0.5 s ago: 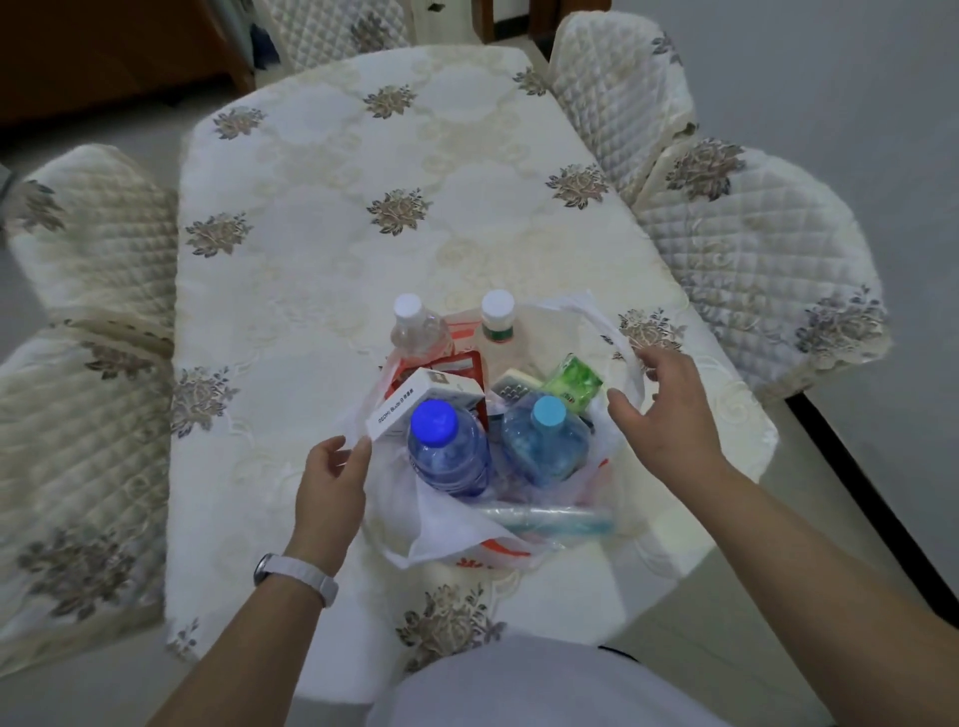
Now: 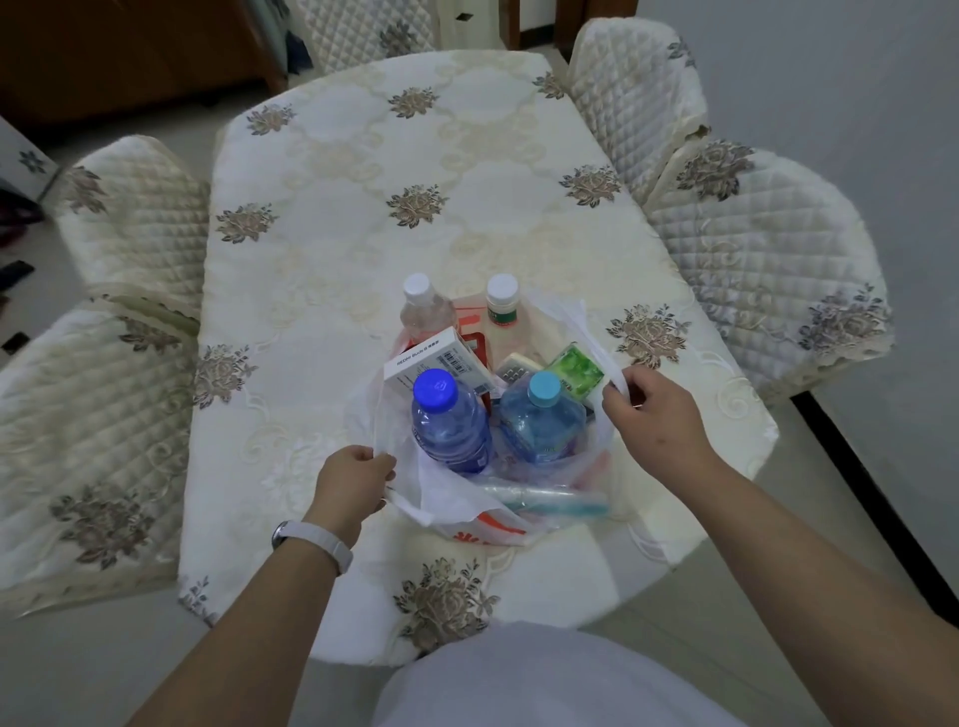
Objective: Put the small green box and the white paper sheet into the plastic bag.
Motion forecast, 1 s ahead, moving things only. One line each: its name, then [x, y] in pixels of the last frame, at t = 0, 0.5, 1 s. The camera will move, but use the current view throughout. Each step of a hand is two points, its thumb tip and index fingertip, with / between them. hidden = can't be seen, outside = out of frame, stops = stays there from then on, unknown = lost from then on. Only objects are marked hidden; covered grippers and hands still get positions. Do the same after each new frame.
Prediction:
white plastic bag with red print, filled with bottles and boxes: [489, 423] [485, 423] [465, 437]
left hand: [388, 458]/[390, 466] [325, 364]/[323, 370] [309, 362]/[302, 376]
right hand: [609, 390]/[619, 409] [631, 309]/[631, 340] [641, 334]/[653, 363]

